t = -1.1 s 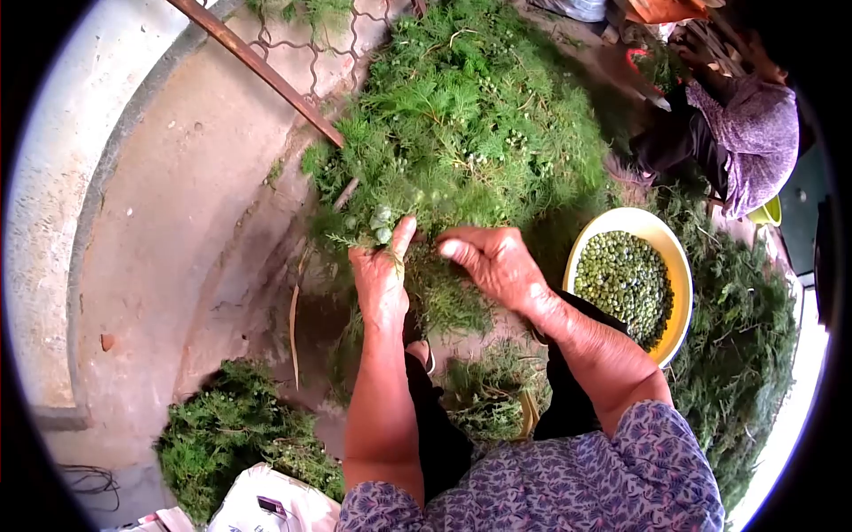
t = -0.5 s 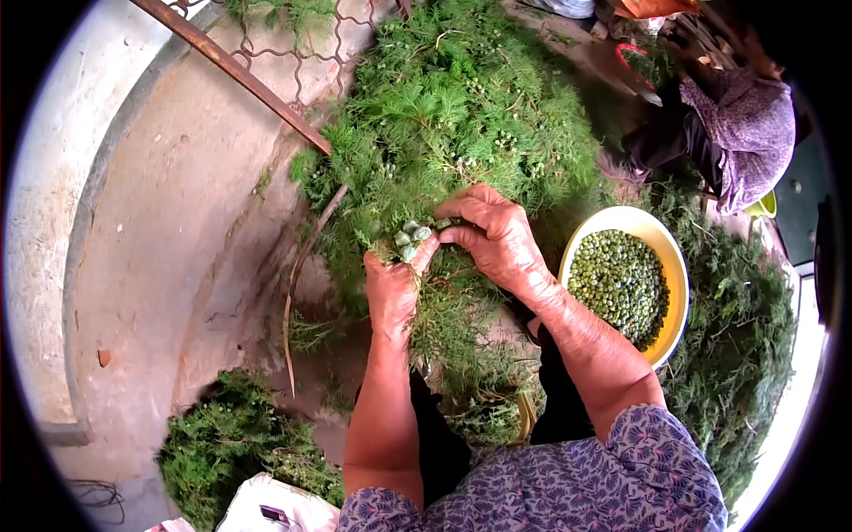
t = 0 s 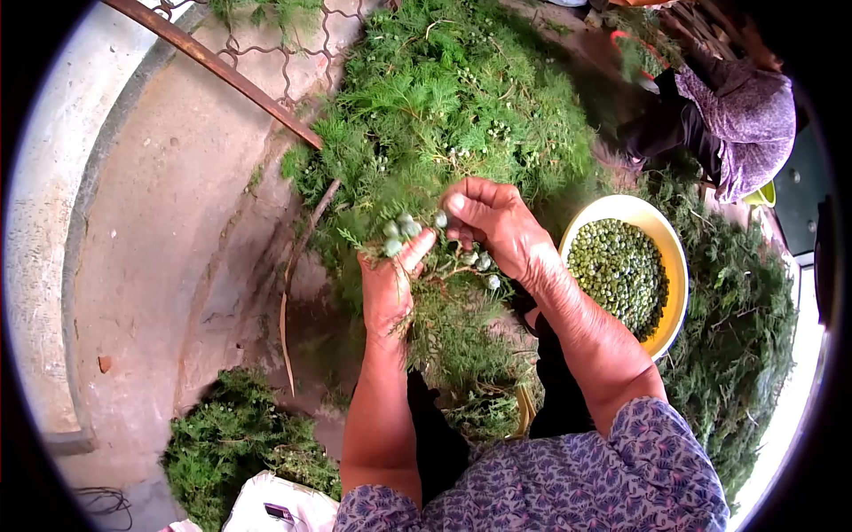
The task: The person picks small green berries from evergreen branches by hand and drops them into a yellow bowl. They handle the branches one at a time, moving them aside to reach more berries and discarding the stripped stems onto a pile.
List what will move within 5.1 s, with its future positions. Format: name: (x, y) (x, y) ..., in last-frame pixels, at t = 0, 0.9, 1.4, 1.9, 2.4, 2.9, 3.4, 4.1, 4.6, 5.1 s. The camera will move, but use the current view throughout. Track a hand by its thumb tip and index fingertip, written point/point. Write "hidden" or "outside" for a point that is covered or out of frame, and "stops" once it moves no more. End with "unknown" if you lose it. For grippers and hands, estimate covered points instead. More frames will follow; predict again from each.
evergreen branch with green berries: (423, 270) (415, 271) (422, 274) (421, 273) (423, 277) (427, 281) (434, 282) (432, 277) (425, 274) (442, 280)
left hand: (430, 235)/(418, 224) (396, 227)/(410, 224) (433, 235)/(423, 222) (425, 239)/(425, 230) (426, 233)/(421, 223) (424, 250)/(426, 250) (433, 244)/(430, 238) (432, 305)/(430, 225) (454, 246)/(435, 238) (453, 240)/(439, 260)
right hand: (452, 198)/(443, 202) (458, 193)/(449, 190) (429, 245)/(415, 225) (446, 218)/(432, 208) (447, 222)/(439, 207) (443, 212)/(430, 217) (433, 231)/(425, 222) (436, 227)/(432, 211) (482, 169)/(469, 176) (433, 237)/(426, 215)

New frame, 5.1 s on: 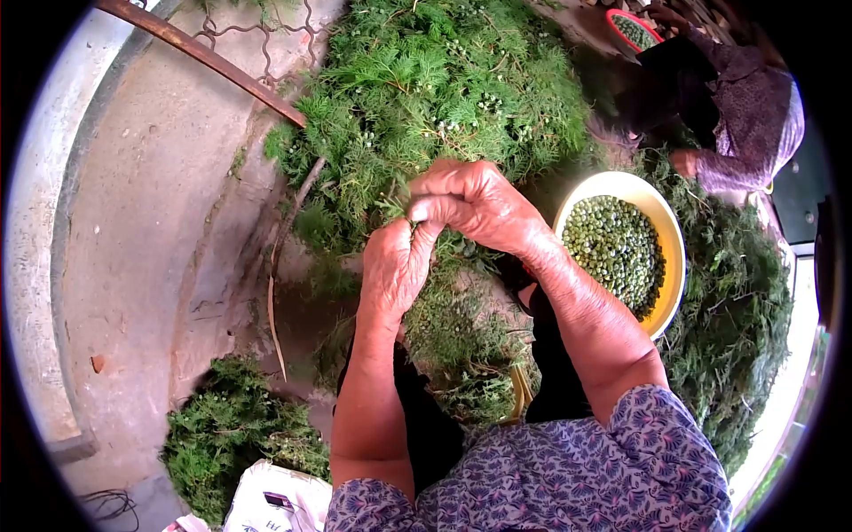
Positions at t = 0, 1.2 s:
left hand: (440, 215)/(426, 237) (427, 206)/(440, 214)
right hand: (418, 213)/(410, 189) (473, 130)/(459, 151)

